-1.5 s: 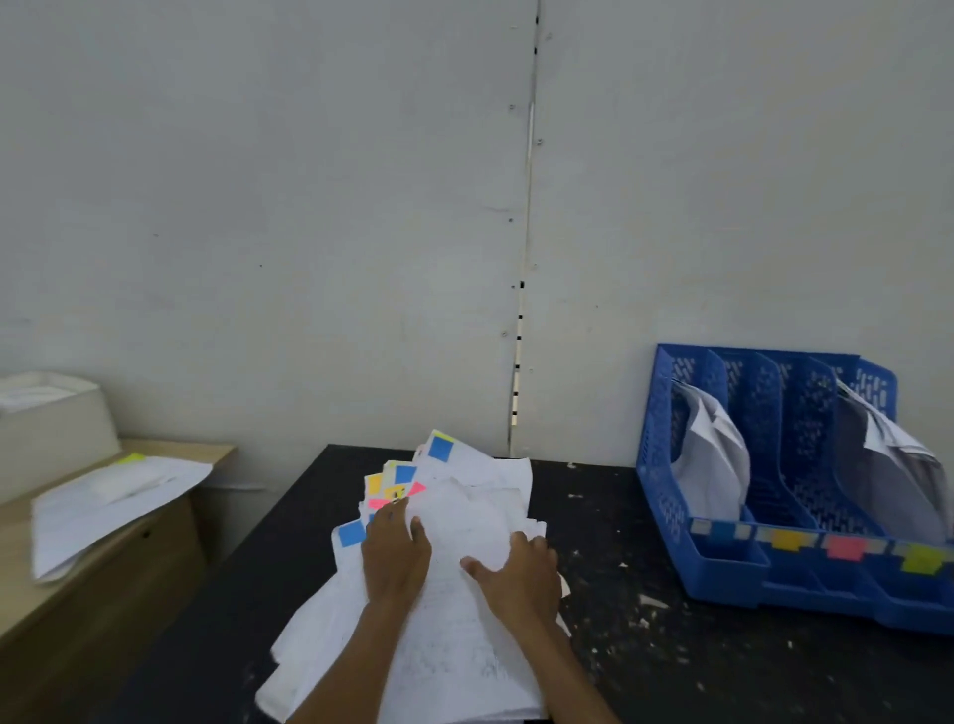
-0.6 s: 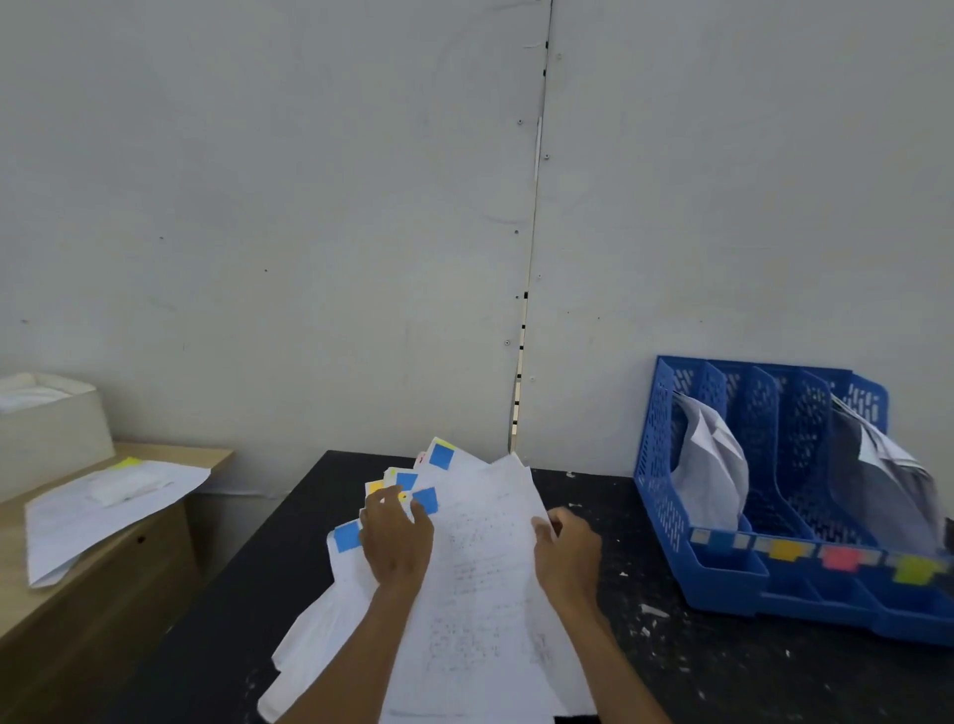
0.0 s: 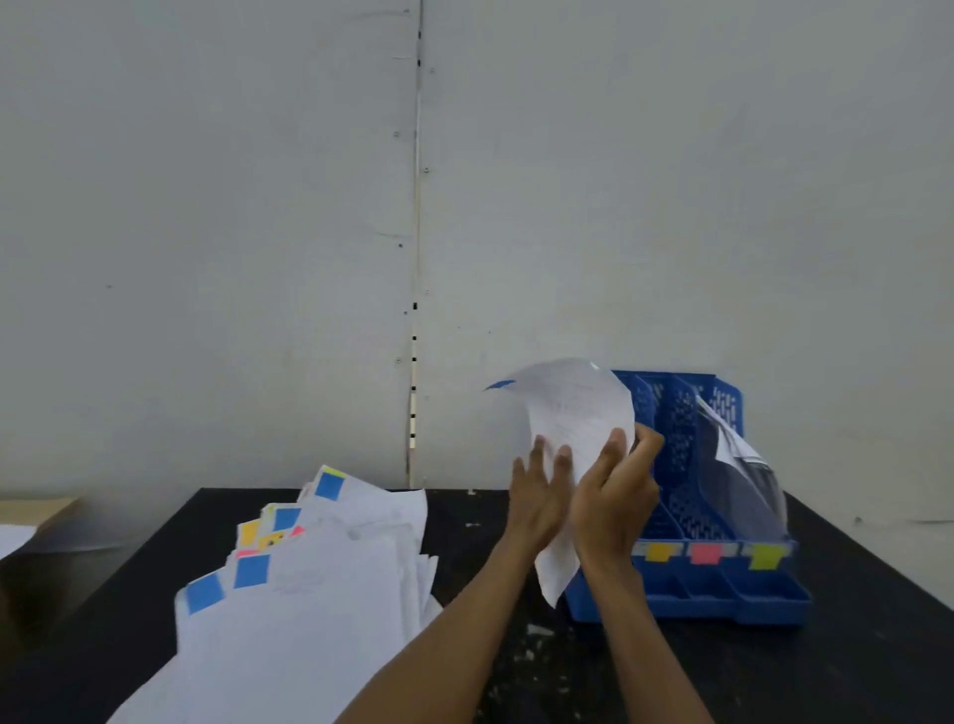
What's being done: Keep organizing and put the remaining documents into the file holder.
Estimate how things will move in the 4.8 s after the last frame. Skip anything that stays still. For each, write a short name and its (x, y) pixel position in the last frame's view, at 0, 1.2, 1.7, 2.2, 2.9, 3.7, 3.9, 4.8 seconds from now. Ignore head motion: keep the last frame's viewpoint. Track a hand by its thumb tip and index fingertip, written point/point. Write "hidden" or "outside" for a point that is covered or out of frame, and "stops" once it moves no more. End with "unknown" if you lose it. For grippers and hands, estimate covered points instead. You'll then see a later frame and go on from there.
handwritten sheet with blue tab: (575, 440) hidden (589, 439) (607, 458) (612, 443) hidden hidden hidden
plain white sheet with blue tab: (309, 634) (309, 634) (309, 634) (309, 634) (309, 634) (314, 675) (313, 676) (327, 631)

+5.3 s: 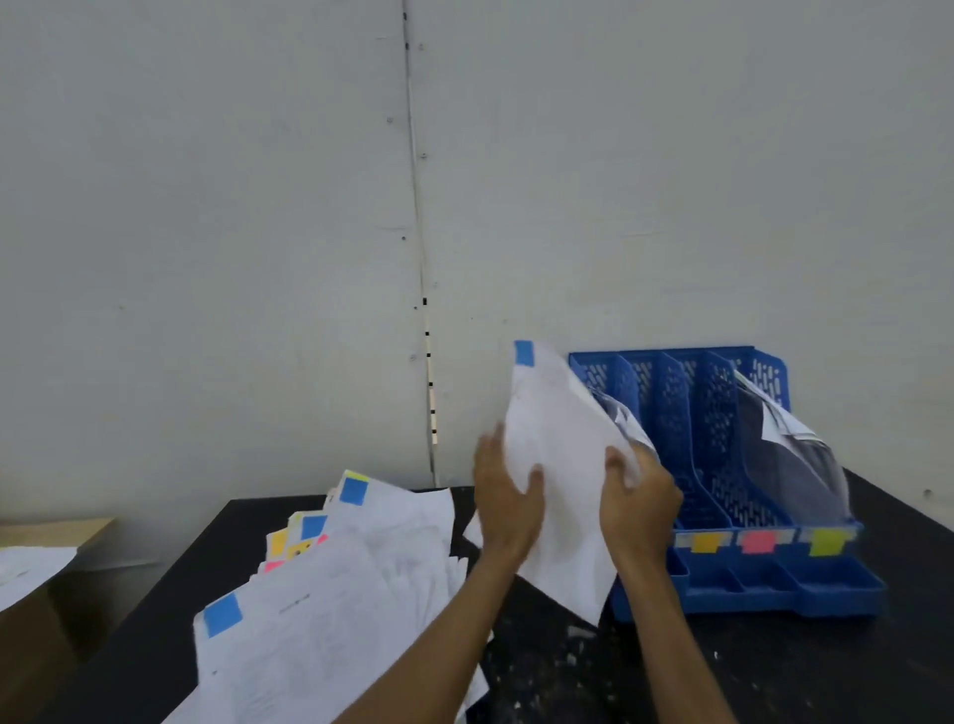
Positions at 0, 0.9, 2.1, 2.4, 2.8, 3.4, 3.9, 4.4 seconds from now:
plain white sheet with blue tab: (566, 478) (632, 422) (630, 421) (626, 473) hidden hidden hidden hidden
printed sheet with blue tab: (306, 645) (306, 645) (306, 645) (306, 645) (329, 686) (318, 659) (355, 601) (523, 447)
left hand: (537, 466)/(498, 421) (637, 415)/(642, 423) (538, 438)/(534, 416) (390, 481)/(381, 459) (264, 581)/(244, 573) (244, 585)/(244, 557) (289, 571)/(263, 527) (536, 447)/(509, 440)
right hand: (616, 447)/(607, 449) (650, 442)/(636, 455) (622, 437)/(633, 436) (482, 503)/(488, 495) (337, 603)/(390, 581) (348, 603)/(389, 598) (398, 535)/(412, 541) (557, 415)/(563, 422)

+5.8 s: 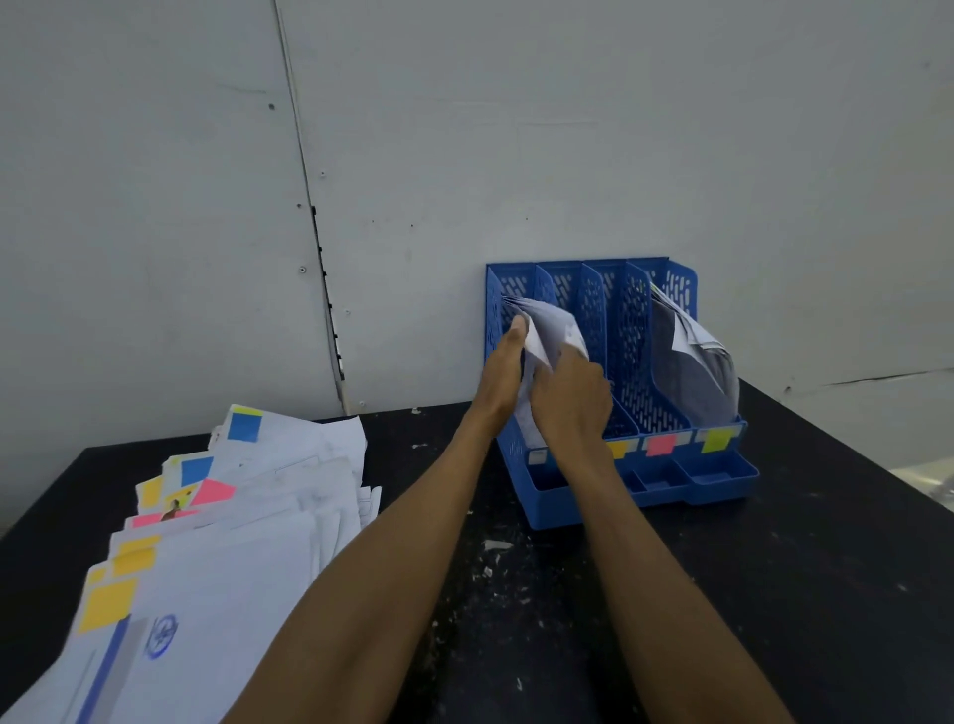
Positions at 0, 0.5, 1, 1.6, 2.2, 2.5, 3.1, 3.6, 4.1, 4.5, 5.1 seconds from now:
printed sheet with blue tab: (540, 358) (531, 386) hidden hidden hidden hidden hidden hidden hidden hidden hidden
blue-striped sheet with yellow tab: (194, 627) (194, 627) (235, 691) (240, 690) (235, 671) (228, 652) (319, 519) (537, 371) (702, 245) (754, 189) (636, 315)
left hand: (530, 315)/(544, 332) (325, 416)/(339, 401) (101, 581)/(106, 570) (94, 609)/(86, 594) (56, 581)/(46, 592) (38, 574)/(31, 582) (243, 489)/(222, 452) (529, 372)/(498, 325) (704, 278)/(645, 251) (735, 254)/(677, 215) (623, 295)/(615, 302)
right hand: (549, 359)/(558, 366) (361, 399)/(378, 381) (217, 612)/(266, 555) (257, 572)/(273, 543) (230, 543)/(253, 506) (202, 557)/(260, 501) (344, 468)/(351, 454) (573, 318)/(572, 313) (777, 204)/(766, 211) (826, 180)/(830, 173) (679, 304)/(686, 292)

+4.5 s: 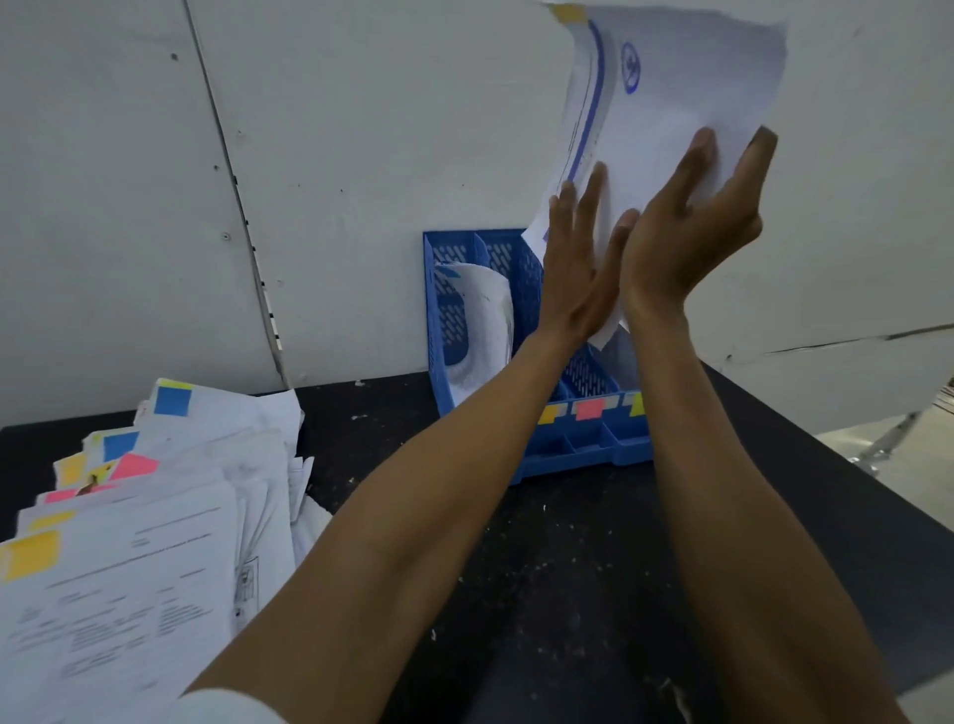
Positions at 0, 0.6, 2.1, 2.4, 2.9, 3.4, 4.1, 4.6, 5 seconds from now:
blue-striped sheet with yellow tab: (648, 149) (560, 281) (518, 347) (518, 347) (518, 347) (518, 347) (518, 347) (518, 347) hidden
printed form with yellow tab: (116, 612) (116, 612) (116, 612) (65, 694) (70, 699) (52, 699) (101, 686) (180, 614) (405, 394)
left hand: (634, 216)/(592, 178) (545, 260)/(546, 270) (155, 427)/(163, 415) outside outside outside outside (60, 459)/(65, 443) (358, 304)/(309, 263)
right hand: (708, 140)/(715, 133) (595, 268)/(604, 257) (248, 396)/(266, 372) (135, 562)/(201, 507) (178, 532)/(188, 515) (133, 538)/(179, 508) (172, 536)/(198, 510) (235, 518)/(249, 490) (454, 335)/(464, 328)

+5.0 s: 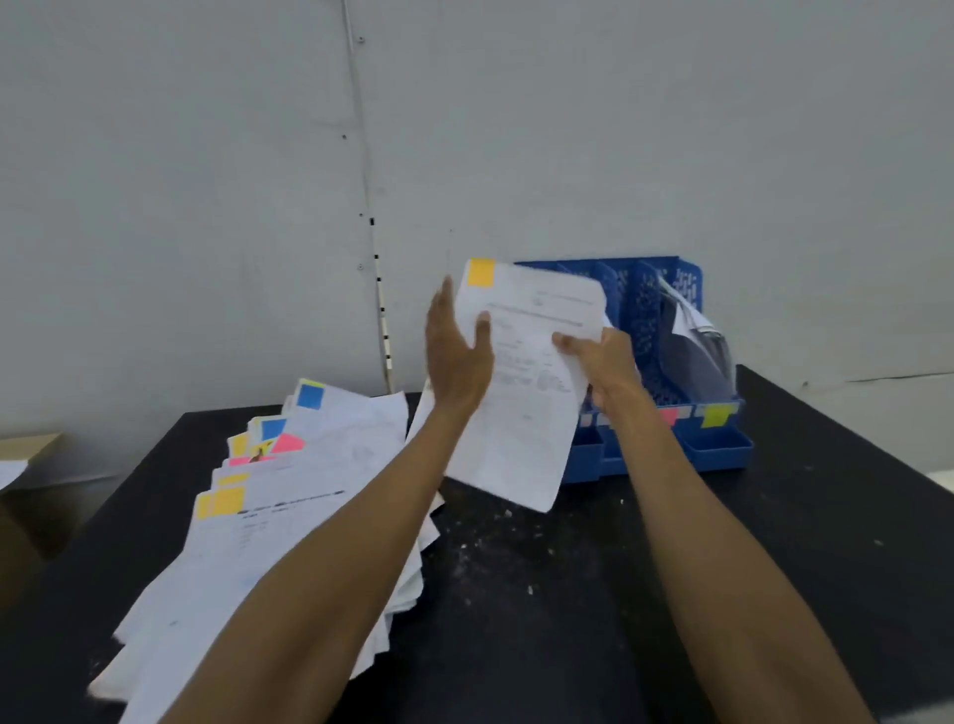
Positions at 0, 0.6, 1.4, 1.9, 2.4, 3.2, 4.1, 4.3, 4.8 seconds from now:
printed form with yellow tab: (519, 381) (652, 262) (650, 283) (611, 326) (606, 318) (598, 349) stops
blue-stamped sheet with yellow tab: (238, 575) (238, 575) (238, 575) (238, 575) (238, 575) (320, 582) (319, 593) (316, 593) (312, 585)
left hand: (479, 314)/(443, 283) (666, 290)/(638, 269) (631, 309)/(603, 307) (616, 309)/(615, 333) (596, 292)/(613, 311) (210, 504)/(220, 500) (204, 500)/(208, 496) (196, 495)/(205, 500) (192, 500)/(206, 499)
right hand: (551, 340)/(559, 335) (712, 226)/(707, 230) (706, 263)/(705, 257) (630, 352)/(630, 367) (606, 313)/(621, 307) (307, 481)/(324, 470) (321, 489)/(336, 476) (323, 486)/(337, 462) (333, 477)/(343, 467)

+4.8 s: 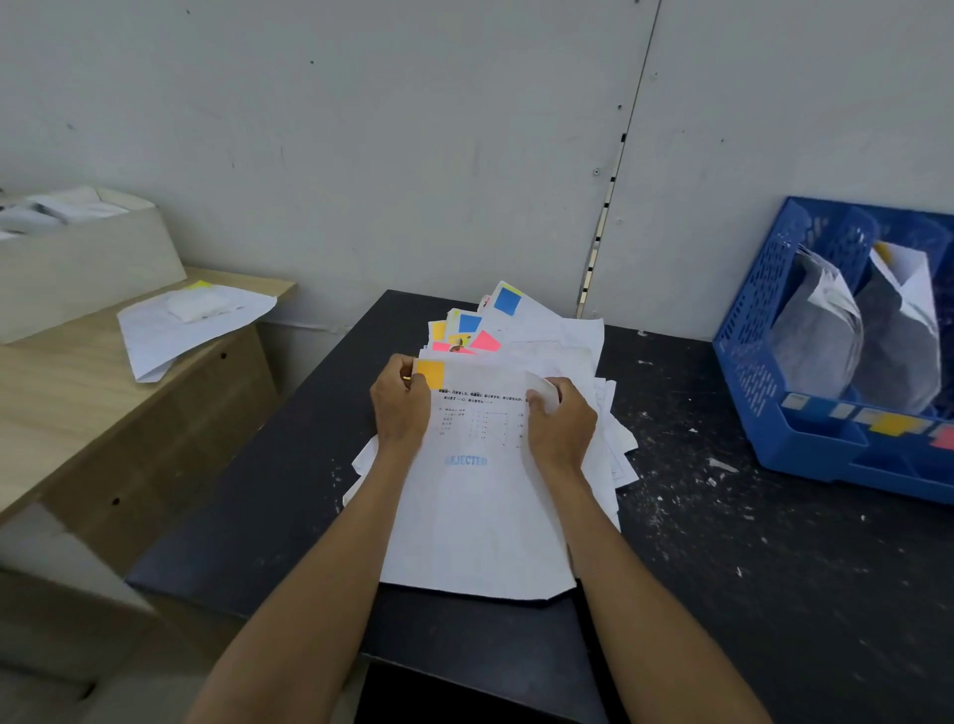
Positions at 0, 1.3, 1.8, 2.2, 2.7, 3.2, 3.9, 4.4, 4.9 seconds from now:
blue-stamped sheet with yellow tab: (477, 478) (592, 378) outside outside (953, 292) outside (916, 343) stops
letterhead sheet with yellow tab: hidden (531, 438) (531, 438) (531, 438) (531, 438) (531, 438) (531, 438) (492, 466) (488, 468)
left hand: (412, 372)/(422, 375) (537, 280)/(538, 274) outside/(928, 268) outside/(951, 296) outside/(938, 281) outside/(932, 273) (609, 313)/(623, 301) (421, 384)/(420, 369) (413, 385)/(401, 365)
right hand: (536, 389)/(544, 382) (631, 355)/(639, 350) outside outside (933, 359)/(921, 379) (919, 353)/(910, 373) (640, 315)/(641, 309) (511, 405)/(539, 372) (512, 409)/(545, 367)

